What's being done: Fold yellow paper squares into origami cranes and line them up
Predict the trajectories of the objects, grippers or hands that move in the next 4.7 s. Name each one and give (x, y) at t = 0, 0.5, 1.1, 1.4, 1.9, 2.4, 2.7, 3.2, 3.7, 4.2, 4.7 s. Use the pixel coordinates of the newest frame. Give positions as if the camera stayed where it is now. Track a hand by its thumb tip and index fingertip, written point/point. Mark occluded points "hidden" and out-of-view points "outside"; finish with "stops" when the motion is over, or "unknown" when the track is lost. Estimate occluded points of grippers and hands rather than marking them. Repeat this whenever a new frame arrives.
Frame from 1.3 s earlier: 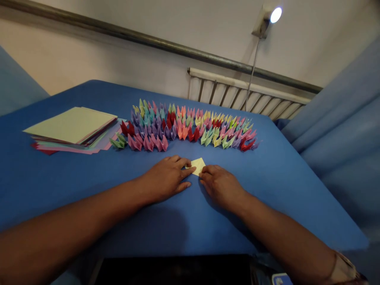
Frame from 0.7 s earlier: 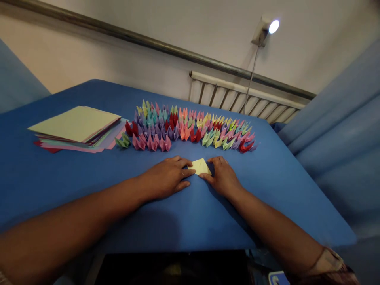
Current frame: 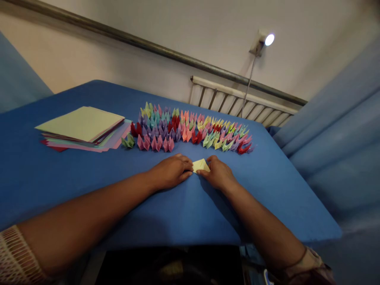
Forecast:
folded yellow origami paper: (200, 166) (199, 165) (193, 167) (193, 162) (194, 168) (194, 165) (196, 171) (196, 160) (199, 159) stops
left hand: (192, 174)/(194, 175) (191, 172)/(193, 172) (197, 169)/(195, 163) (196, 161)/(191, 159) (199, 167)/(195, 165) (198, 164)/(194, 160) (198, 173)/(200, 163) (195, 160)/(193, 164) (194, 155)/(198, 164) (199, 169)/(197, 159) (194, 158)/(195, 155)
right hand: (199, 172)/(207, 162) (198, 172)/(203, 163) (196, 168)/(197, 148) (198, 161)/(200, 165) (198, 162)/(202, 173) (201, 157)/(205, 167) (200, 158)/(206, 166) (195, 167)/(199, 160) (205, 153)/(203, 163) (206, 153)/(202, 161) (209, 151)/(203, 162)

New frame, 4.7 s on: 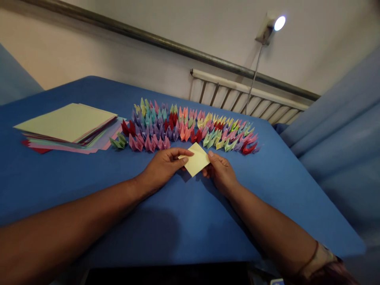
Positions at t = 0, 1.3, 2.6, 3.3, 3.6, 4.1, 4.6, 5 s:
folded yellow origami paper: (195, 159) (194, 157) (194, 157) (197, 164) (197, 165) (194, 168) (190, 168) (190, 171)
left hand: (192, 160)/(193, 156) (191, 159)/(191, 149) (190, 159)/(190, 153) (195, 168)/(198, 159) (197, 175)/(195, 163) (194, 167)/(188, 164) (186, 163)/(185, 160) (183, 164)/(184, 162)
right hand: (208, 152)/(202, 164) (206, 157)/(203, 163) (205, 159)/(200, 165) (198, 163)/(203, 161) (196, 164)/(203, 165) (196, 166)/(200, 160) (195, 169)/(191, 156) (194, 170)/(191, 160)

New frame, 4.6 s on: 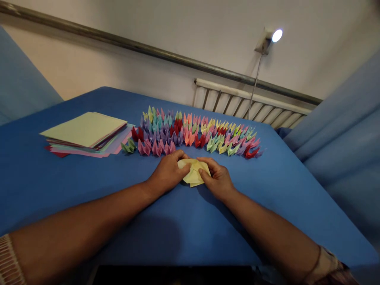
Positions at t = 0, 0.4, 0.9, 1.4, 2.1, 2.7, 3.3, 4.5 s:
left hand: (191, 166)/(190, 164) (188, 167)/(189, 165) (190, 165)/(192, 164) (193, 163)/(190, 159) (197, 164)/(194, 163) (197, 166)/(195, 161) (196, 161)/(195, 164) (201, 172)/(195, 165)
right hand: (199, 172)/(196, 160) (198, 173)/(195, 163) (201, 170)/(197, 164) (204, 169)/(201, 165) (203, 164)/(206, 163) (197, 170)/(201, 170) (196, 172)/(203, 173) (198, 171)/(198, 171)

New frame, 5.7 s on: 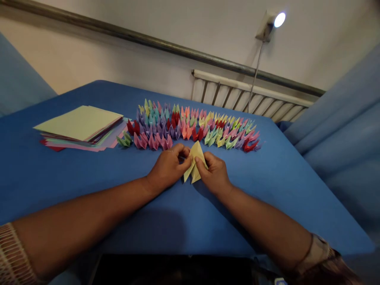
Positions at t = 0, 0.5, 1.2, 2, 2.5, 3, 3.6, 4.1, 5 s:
folded yellow origami paper: (196, 162) (195, 167) (189, 156) (188, 158) (188, 170) (194, 173) (202, 173) (201, 173) (204, 173)
left hand: (193, 159)/(189, 159) (199, 161)/(193, 156) (191, 151)/(191, 149) (193, 153)/(189, 151) (195, 169)/(193, 157) (194, 172)/(200, 158) (201, 178)/(202, 174) (201, 172)/(197, 174) (201, 172)/(199, 174)
right hand: (197, 159)/(200, 166) (198, 157)/(203, 169) (190, 164)/(192, 159) (197, 169)/(193, 161) (199, 162)/(204, 165) (207, 176)/(206, 168) (220, 186)/(214, 176) (213, 192)/(207, 177) (211, 189)/(207, 174)

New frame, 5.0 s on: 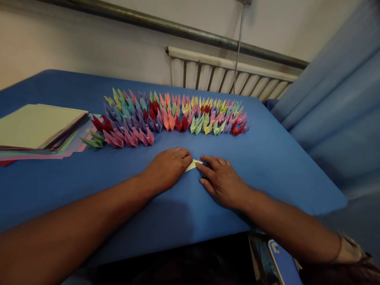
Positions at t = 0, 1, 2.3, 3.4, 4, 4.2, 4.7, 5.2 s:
folded yellow origami paper: (193, 165) (192, 164) (186, 165) (186, 164) (180, 165) (178, 166) stops
left hand: (189, 164)/(188, 166) (188, 165)/(189, 167) (182, 170)/(184, 169) (182, 173)/(183, 169) (176, 165)/(180, 151) (175, 167)/(180, 147) (175, 170)/(180, 159) (180, 167)/(182, 153)
right hand: (202, 180)/(196, 165) (198, 180)/(200, 162) (195, 179)/(197, 162) (202, 172)/(203, 161) (187, 164)/(190, 162) (188, 165)/(189, 165) (187, 169)/(182, 162) (184, 166)/(187, 165)

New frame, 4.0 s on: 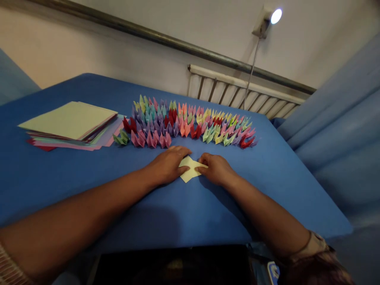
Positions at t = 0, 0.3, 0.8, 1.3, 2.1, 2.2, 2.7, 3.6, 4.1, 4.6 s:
folded yellow origami paper: (191, 168) (189, 169) (189, 172) (189, 170) (190, 154) (190, 153) (195, 151) (201, 162) (197, 165) (197, 160)
left hand: (188, 167)/(192, 155) (186, 169)/(192, 151) (186, 172)/(191, 162) (193, 170)/(194, 157) (192, 158)/(190, 154) (192, 157)/(190, 152) (196, 156)/(192, 154) (196, 169)/(200, 167) (192, 175)/(196, 170) (191, 162)/(195, 164)
right hand: (197, 168)/(199, 166) (198, 169)/(199, 169) (196, 173)/(193, 165) (195, 169)/(197, 169) (213, 145)/(214, 149) (212, 145)/(212, 145) (200, 157)/(202, 158) (198, 166)/(194, 163) (203, 174)/(202, 166) (204, 167)/(201, 168)

